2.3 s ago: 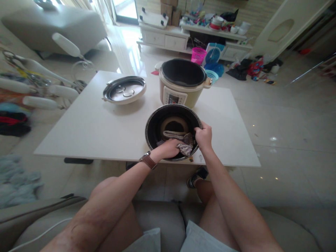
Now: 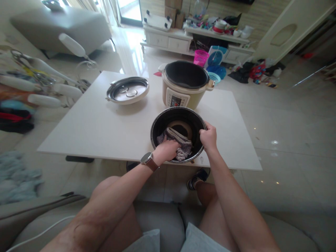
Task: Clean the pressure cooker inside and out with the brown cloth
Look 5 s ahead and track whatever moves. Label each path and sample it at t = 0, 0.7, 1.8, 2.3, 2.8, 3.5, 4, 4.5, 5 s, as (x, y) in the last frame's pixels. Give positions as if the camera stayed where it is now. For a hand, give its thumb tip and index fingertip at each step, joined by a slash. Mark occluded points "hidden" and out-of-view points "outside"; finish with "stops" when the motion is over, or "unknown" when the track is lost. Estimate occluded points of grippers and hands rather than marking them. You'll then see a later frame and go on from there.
brown cloth: (180, 143) (179, 143) (179, 143) (179, 143) (179, 143) (179, 144) (179, 144) (179, 144) (177, 122)
left hand: (174, 150)/(180, 149) (174, 150)/(180, 149) (173, 150)/(180, 149) (173, 150)/(180, 149) (173, 150)/(180, 150) (173, 150)/(180, 149) (173, 151)/(180, 149) (173, 151)/(179, 150) (165, 132)/(173, 118)

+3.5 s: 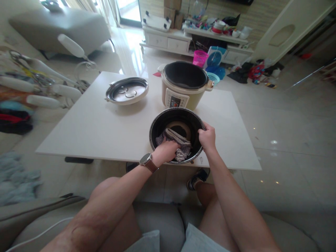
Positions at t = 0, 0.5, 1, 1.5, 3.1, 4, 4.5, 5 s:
gold inner pot with black interior: (177, 134) (178, 134) (177, 134) (176, 135) (177, 135) (179, 135) (179, 133) (171, 129)
brown cloth: (178, 144) (179, 144) (179, 144) (176, 122) (180, 150) (189, 149) (185, 145) (183, 137)
left hand: (173, 151)/(179, 150) (173, 151)/(179, 149) (172, 151)/(179, 150) (164, 133)/(173, 118) (172, 151)/(181, 155) (181, 154)/(195, 155) (176, 148)/(189, 144) (180, 145)/(191, 145)
right hand: (199, 131)/(194, 123) (199, 131)/(193, 123) (199, 131)/(193, 122) (198, 131)/(192, 122) (198, 130)/(194, 124) (201, 127)/(202, 125) (200, 130)/(196, 127) (193, 132)/(191, 127)

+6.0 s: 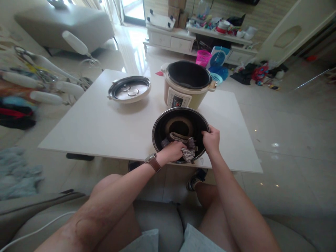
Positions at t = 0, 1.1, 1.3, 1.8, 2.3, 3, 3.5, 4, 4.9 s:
brown cloth: (186, 148) (185, 147) (185, 147) (185, 148) (182, 128) (187, 141) (186, 148) (183, 147) (183, 148)
left hand: (179, 151)/(188, 153) (179, 152)/(188, 153) (179, 152)/(188, 152) (178, 152)/(188, 152) (171, 133)/(180, 122) (186, 146)/(191, 145) (179, 153)/(187, 158) (176, 153)/(182, 158) (176, 153)/(182, 158)

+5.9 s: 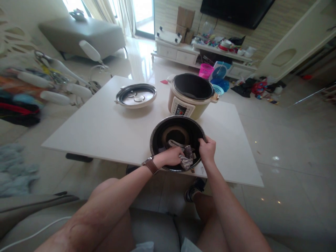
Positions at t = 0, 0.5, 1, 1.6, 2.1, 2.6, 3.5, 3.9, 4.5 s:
gold inner pot with black interior: (178, 142) (177, 143) (181, 144) (183, 145) (183, 145) (183, 145) (178, 145) (179, 145) (184, 147)
brown cloth: (185, 155) (184, 155) (185, 157) (185, 158) (185, 158) (185, 158) (188, 142) (187, 147) (185, 155)
left hand: (177, 160)/(182, 166) (176, 160)/(183, 165) (178, 162)/(184, 167) (177, 163)/(184, 167) (178, 162)/(183, 167) (178, 162)/(183, 166) (186, 149)/(196, 139) unknown
right hand: (200, 139)/(199, 143) (200, 139)/(198, 142) (201, 136)/(202, 134) (202, 137)/(198, 135) (203, 137)/(198, 136) (203, 138)/(199, 137) (200, 136)/(195, 134) (201, 137)/(197, 136) (203, 136)/(200, 136)

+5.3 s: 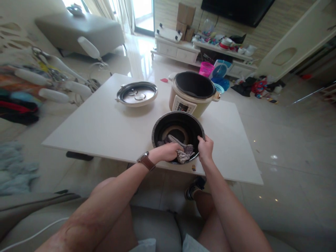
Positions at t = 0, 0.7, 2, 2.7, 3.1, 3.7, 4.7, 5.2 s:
gold inner pot with black interior: (178, 138) (181, 140) (187, 141) stops
brown cloth: (182, 150) (172, 124) (177, 123) (176, 124) (173, 116) (177, 123) (176, 120) (170, 119)
left hand: (173, 154)/(183, 157) (166, 122)/(166, 116) (179, 138)/(184, 124) (178, 135)/(182, 121) (173, 123)/(174, 119) (181, 135)/(185, 123) (176, 127)/(178, 121) (172, 123)/(174, 122)
right hand: (198, 136)/(195, 137) (199, 139)/(198, 139) (201, 131)/(206, 143) (200, 129)/(205, 143) (203, 129)/(209, 143) (204, 130)/(208, 142) (207, 127)/(214, 142) (206, 128)/(212, 142)

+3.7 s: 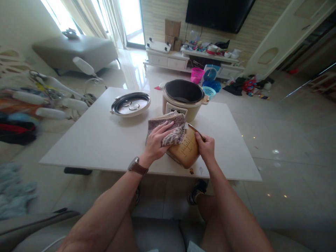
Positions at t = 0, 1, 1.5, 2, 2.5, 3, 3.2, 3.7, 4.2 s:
gold inner pot with black interior: (183, 145) (183, 145) (181, 144) (179, 145) (181, 145) (178, 144) stops
brown cloth: (169, 129) (168, 126) (163, 125) (158, 130) (167, 126) (156, 130) (160, 124) stops
left hand: (173, 140)/(176, 128) (169, 132)/(171, 127) (165, 129)/(168, 127) (162, 128)/(165, 129) (171, 138)/(173, 127) (160, 127)/(162, 128) stops

